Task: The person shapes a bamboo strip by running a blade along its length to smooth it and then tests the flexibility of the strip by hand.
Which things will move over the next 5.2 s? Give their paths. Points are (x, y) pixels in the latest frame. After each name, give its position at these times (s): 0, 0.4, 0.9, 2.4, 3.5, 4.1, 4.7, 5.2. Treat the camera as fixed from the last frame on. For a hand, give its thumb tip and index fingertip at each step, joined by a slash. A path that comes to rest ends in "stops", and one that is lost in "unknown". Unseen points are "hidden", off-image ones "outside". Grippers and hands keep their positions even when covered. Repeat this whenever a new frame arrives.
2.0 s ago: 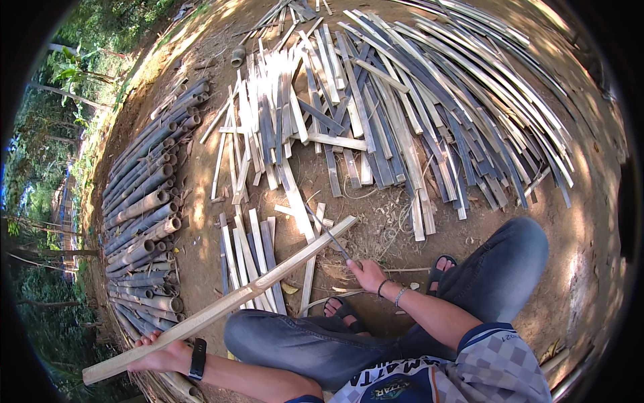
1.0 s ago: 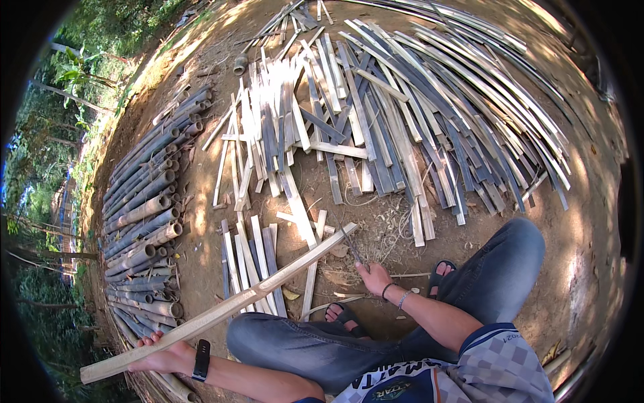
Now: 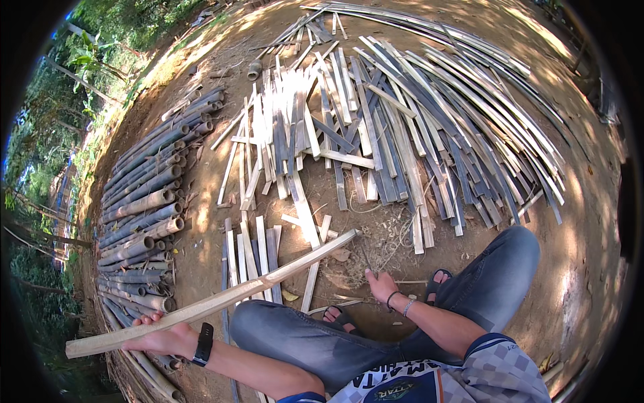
long split bamboo strip: (223, 299) (210, 314) (225, 308) (227, 304) (224, 303) (223, 300) (222, 299) (240, 304)
machete with wooden handle: (362, 254) (294, 269) (328, 250) (341, 250) (355, 248) (359, 245) (329, 252) (353, 214)
left hand: (124, 348)/(138, 323) (126, 369)/(138, 332) (125, 376)/(138, 337) (120, 364)/(133, 329) (121, 361)/(134, 324) (119, 356)/(133, 321) (117, 354)/(132, 320) (123, 377)/(137, 339)
right hand: (366, 272)/(373, 288) (326, 300)/(335, 306) (345, 288)/(348, 298) (347, 278)/(353, 292) (358, 267)/(365, 280) (363, 269)/(369, 281) (340, 278)/(348, 291) (353, 253)/(361, 248)

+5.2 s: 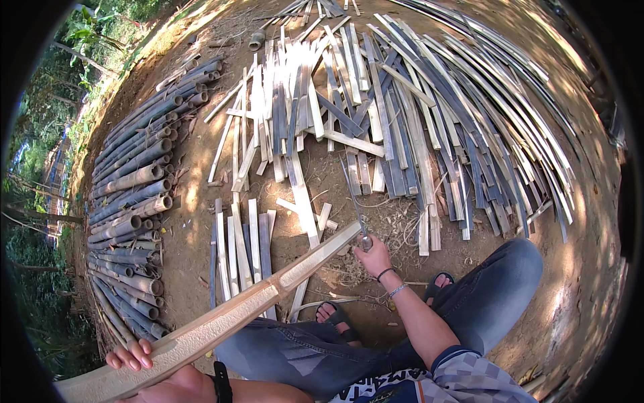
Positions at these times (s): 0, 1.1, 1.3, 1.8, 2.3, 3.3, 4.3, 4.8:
long split bamboo strip: (229, 317) (226, 321) (211, 323) (175, 342) (124, 349) (110, 321) (114, 332) (114, 333)
machete with wooden handle: (356, 206) (348, 204) (344, 210) (369, 221) (362, 210) hidden hidden hidden
left hand: (114, 402)/(121, 365) (119, 402)/(123, 366) (112, 395)/(119, 357) (113, 395)/(115, 349) (119, 371)/(106, 331) (120, 327)/(119, 320) (116, 335)/(122, 332) (122, 350)/(121, 335)
right hand: (354, 248)/(362, 243) (351, 246)/(355, 245) (349, 253)/(355, 253) (402, 263)/(418, 255) (392, 265)/(406, 259) (399, 250)/(406, 235) (392, 255)/(403, 241) (393, 253)/(404, 240)

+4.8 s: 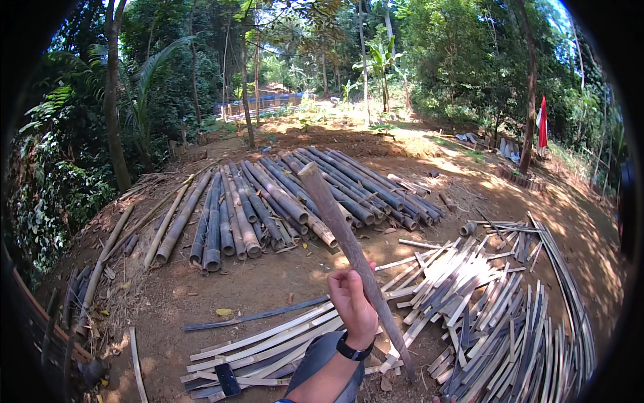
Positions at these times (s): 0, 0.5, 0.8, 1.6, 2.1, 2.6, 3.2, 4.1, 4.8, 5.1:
long split bamboo strip: (359, 267) (365, 262) (389, 264) (480, 263) (477, 260) (479, 263) (468, 260) (470, 248) (454, 338) (440, 369)
machete with wooden handle: hidden (454, 363) (471, 355) (551, 86) (548, 88) (563, 99) (535, 99) (609, 268) (523, 337) (509, 324)
left hand: (349, 275)/(352, 271) (370, 275)/(357, 266) (402, 268)/(383, 250) (490, 285)/(468, 258) (485, 285)/(466, 259) (487, 287)/(473, 266) (469, 273)/(462, 267) (466, 246)/(470, 240) (457, 352)/(458, 326) (454, 382)/(461, 354)
right hand: (437, 398)/(442, 401) (436, 398)/(442, 400) (443, 391)/(446, 393) (527, 162)/(525, 173) (527, 161)/(523, 172) (535, 165)/(530, 176) (499, 164)/(497, 176) (572, 303)/(568, 307) (487, 365)/(489, 369) (461, 367)/(473, 365)

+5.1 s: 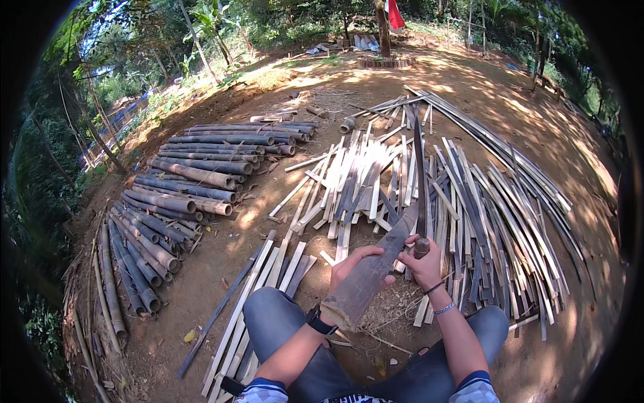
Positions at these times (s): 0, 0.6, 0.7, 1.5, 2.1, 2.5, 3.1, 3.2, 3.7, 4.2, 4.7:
long split bamboo strip: (373, 270) (359, 295) (369, 317) (388, 308) (363, 268) (356, 270) (360, 270) (362, 269) (362, 271) (365, 268) (367, 265)
machete with wooden handle: (421, 191) (407, 208) (408, 219) (433, 231) (338, 242) (299, 240) (315, 232) (319, 231) (312, 235) (340, 217) (347, 219)
left hand: (392, 279)/(379, 248) (319, 303)/(354, 281) (341, 301)/(359, 284) (364, 357)/(367, 350) (341, 276)/(369, 283) (340, 279)/(365, 282) (344, 284)/(362, 287) (341, 288)/(360, 288) (339, 304)/(359, 287) (340, 303)/(364, 290) (338, 308)/(365, 290)
right hand: (397, 255)/(410, 246) (386, 276)/(400, 265) (378, 294)/(392, 281) (405, 283)/(415, 283) (343, 328)/(355, 307) (327, 322)/(336, 303) (335, 320)/(339, 307) (337, 321)/(341, 307) (342, 320)/(346, 303) (341, 312)/(347, 298) (339, 315)/(351, 300)

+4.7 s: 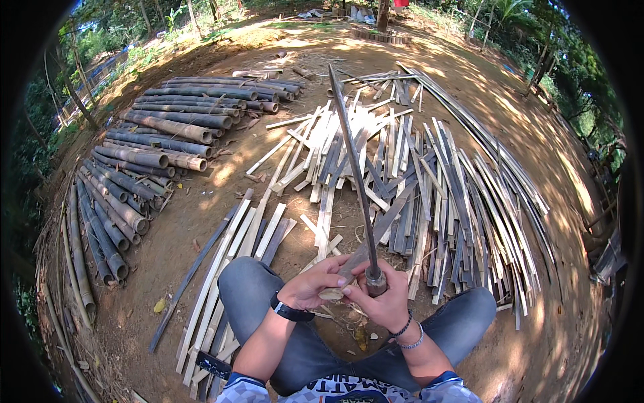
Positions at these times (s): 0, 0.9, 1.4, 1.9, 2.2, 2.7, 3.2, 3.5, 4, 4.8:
long split bamboo strip: (375, 235) (375, 240) (376, 237) (377, 238) (383, 243) (400, 235) (398, 236) (401, 238) (401, 239) (394, 233)
machete with wooden handle: (359, 181) (361, 185) (370, 185) (384, 177) (413, 174) (434, 174) (418, 170) (428, 169) (422, 177) (463, 290)
left hand: (343, 282)/(366, 263) (347, 284)/(366, 264) (345, 288)/(365, 259) (352, 281)/(355, 253) (357, 288)/(361, 270) (374, 290)/(378, 272) (375, 289)/(374, 274) (384, 296)/(377, 278) (375, 296)/(383, 279) (368, 286)/(372, 268)
right hand: (345, 290)/(357, 273) (346, 289)/(360, 273) (347, 290)/(363, 272) (352, 284)/(368, 270) (365, 279)/(380, 268) (377, 274)/(391, 264) (376, 277)/(391, 264) (380, 275)/(394, 265) (384, 278)/(396, 268) (480, 341)/(488, 333)

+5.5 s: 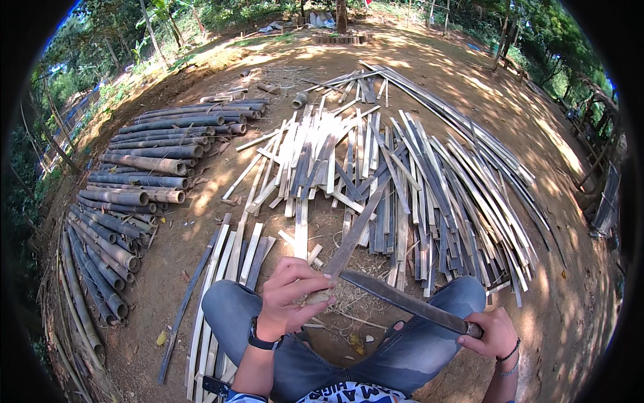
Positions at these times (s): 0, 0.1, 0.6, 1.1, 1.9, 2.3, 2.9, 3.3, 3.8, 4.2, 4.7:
long split bamboo strip: (351, 240) (351, 240) (353, 243) (354, 244) (343, 237) (356, 240) (354, 243) (349, 252) (362, 261) (344, 254) (346, 259)
machete with wooden handle: (413, 305) (413, 305) (410, 305) (409, 304) (387, 307) (370, 299) (359, 284) (342, 305) (360, 294) (340, 282) (342, 286)
left hand: (330, 299)/(329, 284) (332, 300)/(332, 285) (331, 297)/(324, 288) (325, 294)/(325, 288) (325, 274)/(315, 279) (348, 281)/(337, 286) (296, 287)/(299, 272) (308, 300)/(323, 318) (327, 313)/(344, 322) (298, 306)/(318, 311) (299, 315)/(317, 322)
right hand: (455, 342)/(469, 328) (456, 342)/(469, 328) (457, 342)/(472, 331) (456, 347)/(469, 335) (433, 355)/(446, 342) (419, 346)/(436, 330) (409, 327)/(428, 317) (391, 342)/(412, 330) (393, 336)/(409, 331) (378, 318)/(396, 310) (375, 321)/(391, 314)

